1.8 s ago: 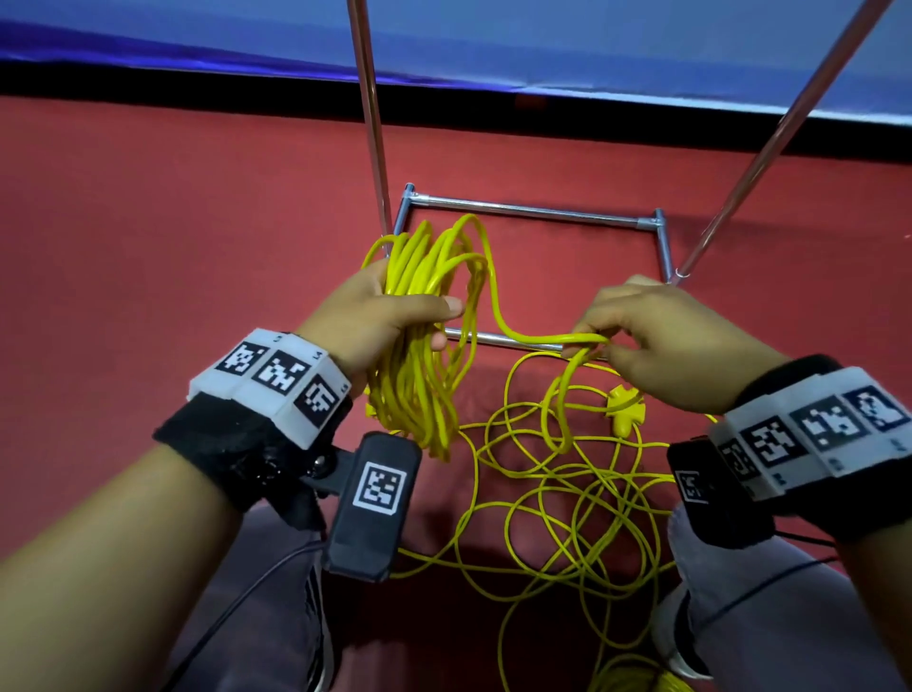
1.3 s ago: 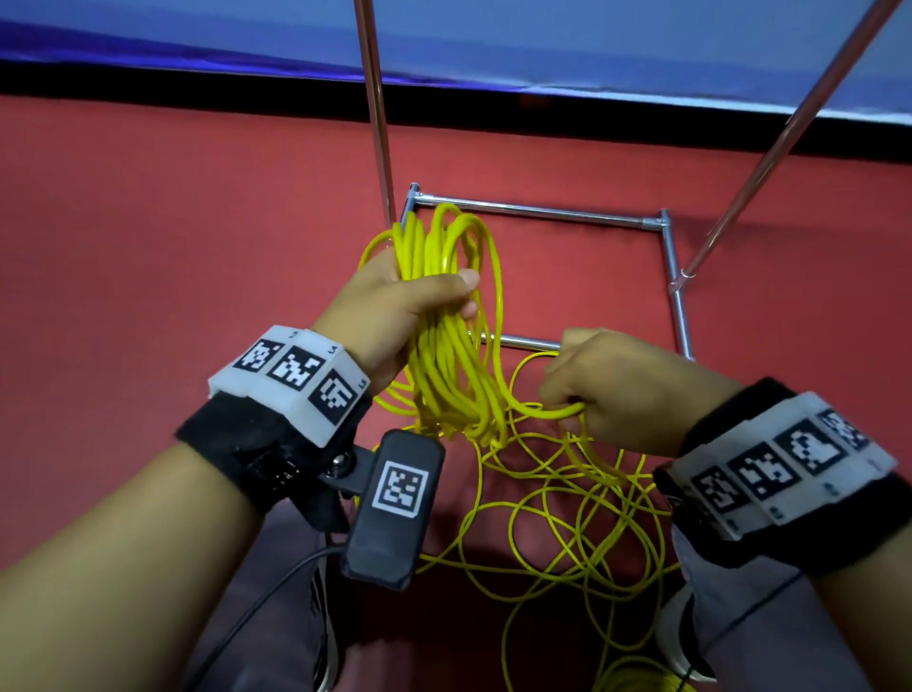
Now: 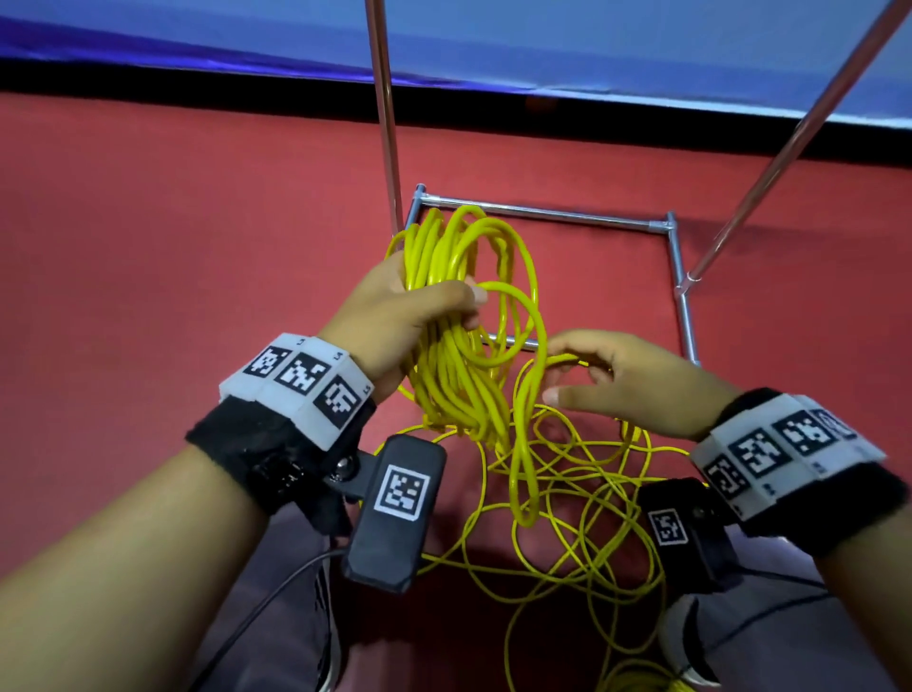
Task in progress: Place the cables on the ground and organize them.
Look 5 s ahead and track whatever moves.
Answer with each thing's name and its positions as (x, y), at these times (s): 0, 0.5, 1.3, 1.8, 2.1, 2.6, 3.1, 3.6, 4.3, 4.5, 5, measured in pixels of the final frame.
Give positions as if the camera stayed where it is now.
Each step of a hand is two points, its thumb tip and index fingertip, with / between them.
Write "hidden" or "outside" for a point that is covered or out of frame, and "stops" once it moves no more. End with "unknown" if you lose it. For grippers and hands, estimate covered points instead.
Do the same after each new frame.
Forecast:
long yellow cable: (456, 325) (446, 316) (457, 328) (500, 356) (484, 351) (466, 342) (474, 343) (460, 341) (456, 351) (460, 352) (475, 354)
left hand: (492, 301)/(474, 284) (492, 301)/(473, 281) (507, 301)/(486, 297) (559, 407)/(547, 323) (523, 381)/(508, 325) (510, 331)/(497, 303) (522, 349)/(502, 311) (504, 326)/(483, 306) (500, 332)/(497, 321) (497, 327)/(490, 312) (515, 330)/(515, 304)
right hand: (534, 397)/(525, 372) (558, 366)/(526, 363) (532, 433)/(493, 437) (520, 389)/(558, 320) (584, 312)/(571, 305) (528, 390)/(505, 300) (511, 330)/(506, 304) (590, 292)/(588, 306) (699, 237)/(654, 233) (690, 247)/(639, 232) (550, 343)/(534, 372)

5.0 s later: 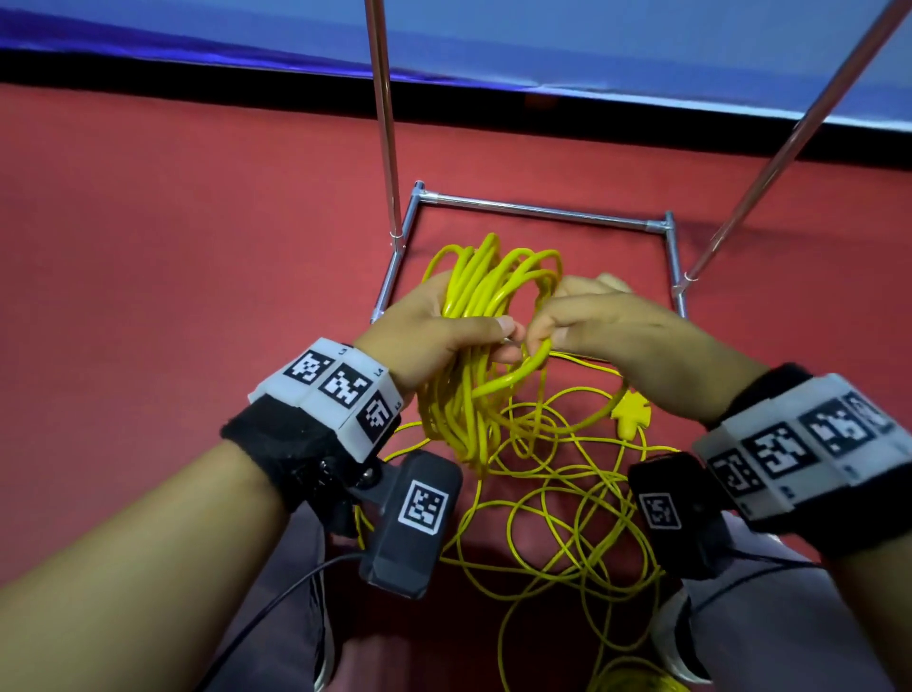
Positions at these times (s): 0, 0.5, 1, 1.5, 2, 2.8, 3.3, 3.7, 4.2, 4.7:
long yellow cable: (470, 350) (472, 359) (463, 340) (464, 352) (486, 366) (481, 319) (483, 306) (526, 316) (465, 308) (465, 312)
left hand: (511, 326)/(511, 301) (541, 306)/(523, 326) (497, 303)/(496, 307) (500, 329)/(494, 326) (524, 347)/(524, 355) (499, 273)/(498, 274) (516, 282)/(498, 263) (568, 318)/(538, 288) (497, 271)/(485, 260) (500, 292)/(483, 275)
right hand: (545, 339)/(528, 368) (555, 288)/(563, 285) (581, 324)/(579, 312) (561, 286)/(565, 277) (564, 261)/(599, 263) (566, 369)/(560, 367) (580, 347)/(568, 343) (578, 351)/(575, 308) (588, 379)/(590, 375) (616, 335)/(597, 335)

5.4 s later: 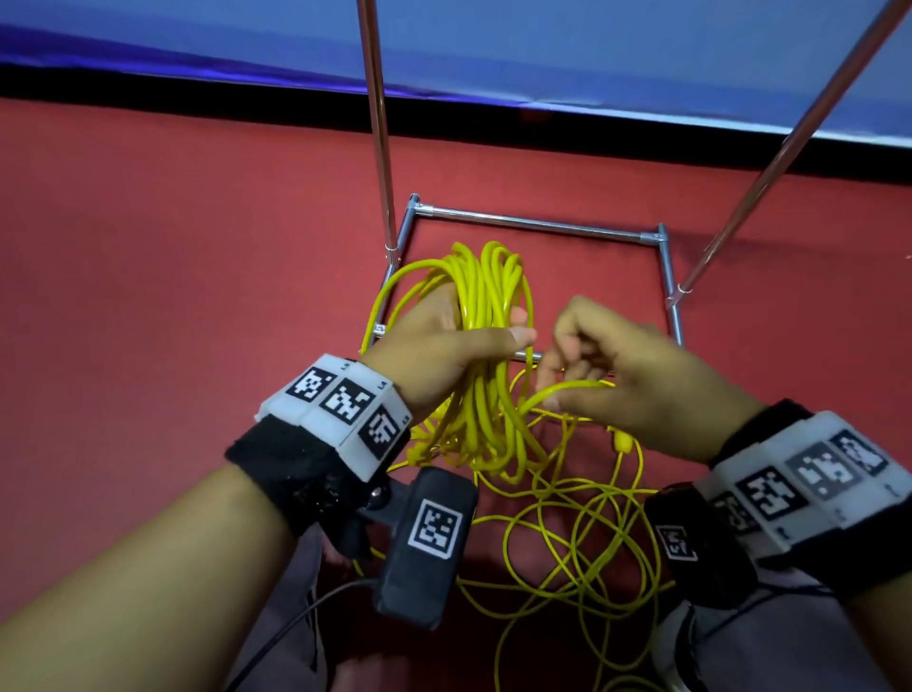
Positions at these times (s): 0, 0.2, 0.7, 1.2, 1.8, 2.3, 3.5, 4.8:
long yellow cable: (482, 357) (484, 355) (510, 370) (468, 357) (446, 343) (489, 377) (467, 373) (459, 378)
left hand: (531, 336)/(521, 318) (516, 305)/(515, 315) (550, 323)/(542, 314) (496, 306)/(497, 314) (460, 271)/(468, 294) (529, 336)/(533, 330) (507, 333)/(506, 323) (513, 374)/(498, 353)
right hand: (542, 405)/(569, 367) (564, 415)/(597, 361) (537, 360)/(610, 304) (600, 344)/(599, 333) (594, 405)/(576, 425) (517, 412)/(578, 356) (562, 358)/(531, 348) (592, 341)/(567, 332)

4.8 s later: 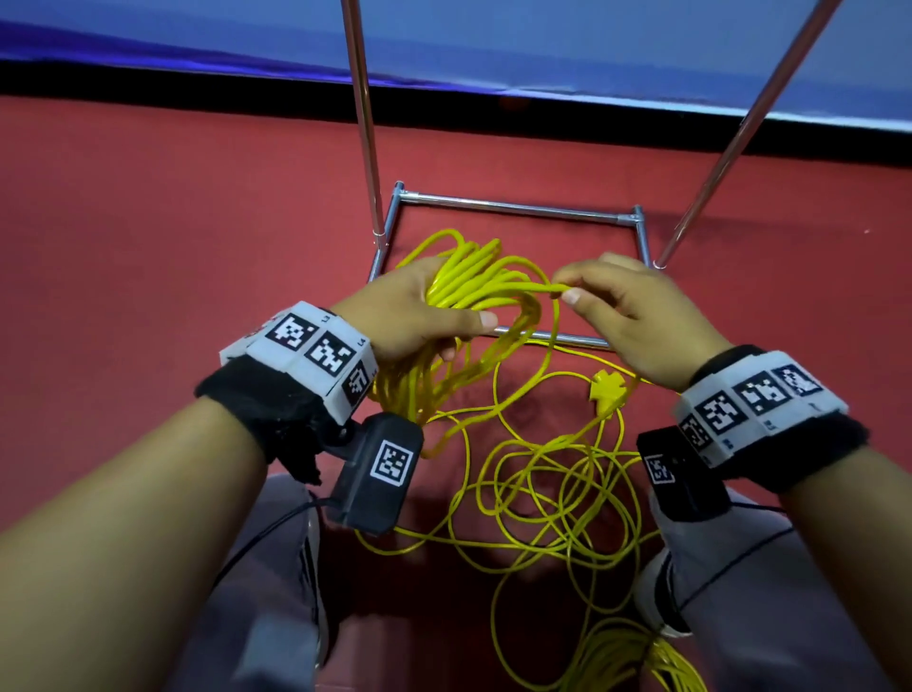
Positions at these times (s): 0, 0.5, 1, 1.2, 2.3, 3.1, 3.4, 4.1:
long yellow cable: (449, 328) (502, 357) (496, 361) (489, 354) (454, 324) (398, 318) (428, 322) (463, 349)
left hand: (496, 320)/(483, 301) (535, 360)/(518, 336) (495, 384)/(494, 357) (504, 381)/(493, 337) (474, 274)/(463, 280) (410, 260)/(403, 278) (455, 285)/(442, 290) (497, 324)/(491, 324)
right hand: (566, 291)/(544, 287) (557, 332)/(563, 223) (535, 376)/(521, 317) (538, 345)/(516, 304) (543, 335)/(563, 317) (614, 295)/(599, 281) (571, 293)/(548, 292) (539, 298)/(536, 270)

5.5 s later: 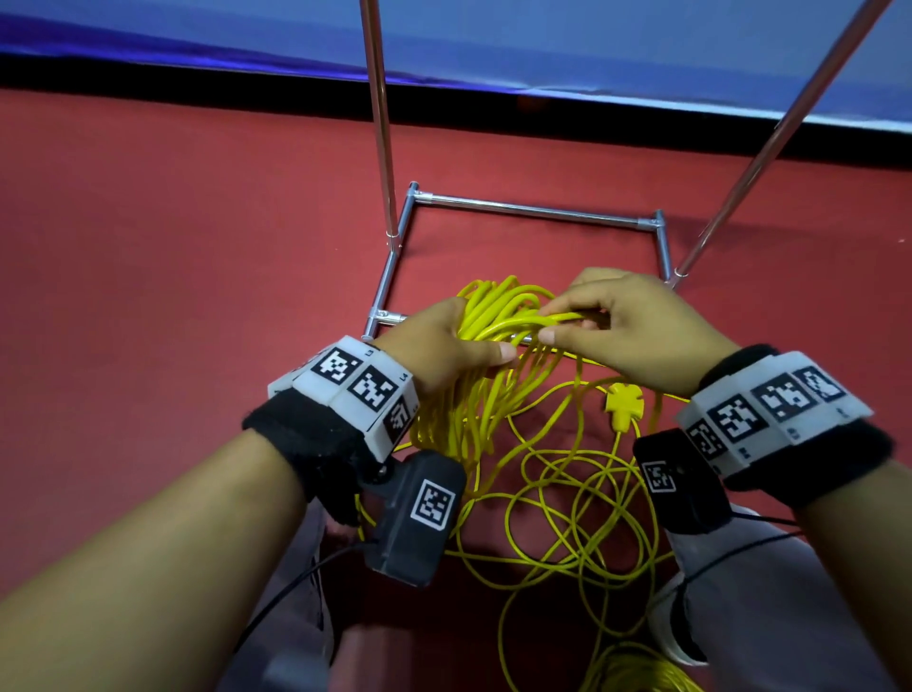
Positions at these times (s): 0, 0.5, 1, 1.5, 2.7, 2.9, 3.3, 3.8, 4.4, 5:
long yellow cable: (482, 371) (478, 356) (462, 344) (478, 354) (483, 374) (476, 365) (466, 354) (482, 374) (436, 351) (443, 360)
left hand: (531, 353)/(502, 334) (509, 321)/(503, 330) (509, 314)/(494, 308) (532, 325)/(513, 284) (518, 341)/(525, 353) (516, 333)/(504, 344) (498, 321)/(490, 327) (528, 342)/(516, 355) (467, 308)/(457, 310) (473, 326)/(468, 338)
right hand: (535, 333)/(529, 322) (543, 328)/(544, 327) (544, 336)/(548, 345) (543, 341)/(549, 314) (543, 307)/(545, 295) (562, 332)/(561, 321) (579, 333)/(573, 332) (551, 346)/(545, 345) (672, 307)/(647, 296) (652, 271)/(629, 250)

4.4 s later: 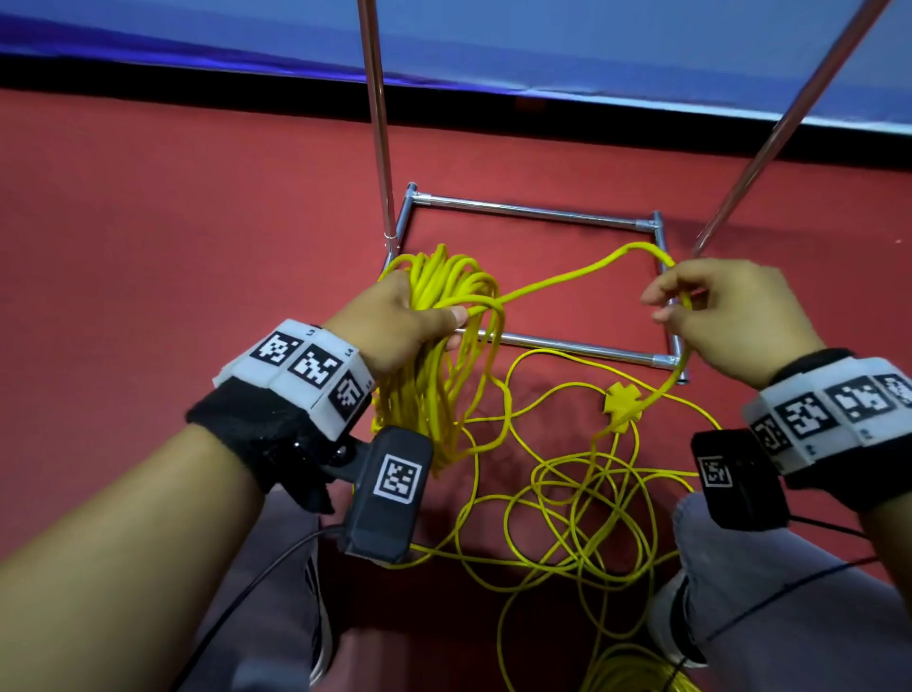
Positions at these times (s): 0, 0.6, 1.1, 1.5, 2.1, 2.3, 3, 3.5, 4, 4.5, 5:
long yellow cable: (435, 354) (441, 363) (469, 376) (460, 367) (422, 338) (421, 335) (452, 331) (430, 315) (463, 319) (496, 316) (433, 285)
left hand: (466, 311)/(456, 312) (472, 329)/(466, 341) (523, 378)/(500, 353) (517, 334)/(487, 340) (449, 271)/(438, 312) (448, 267)/(437, 308) (477, 265)/(457, 290) (418, 218)/(406, 257) (513, 272)/(468, 281) (562, 335)/(507, 272) (467, 275)/(438, 238)
right hand: (671, 309)/(646, 298) (650, 273)/(628, 252) (649, 222)/(619, 214) (641, 247)/(635, 242) (633, 330)/(628, 337) (654, 342)/(649, 356) (524, 346)/(516, 324) (563, 378)/(568, 386) (573, 370)/(534, 354) (537, 324)/(580, 294) (566, 378)/(546, 374)

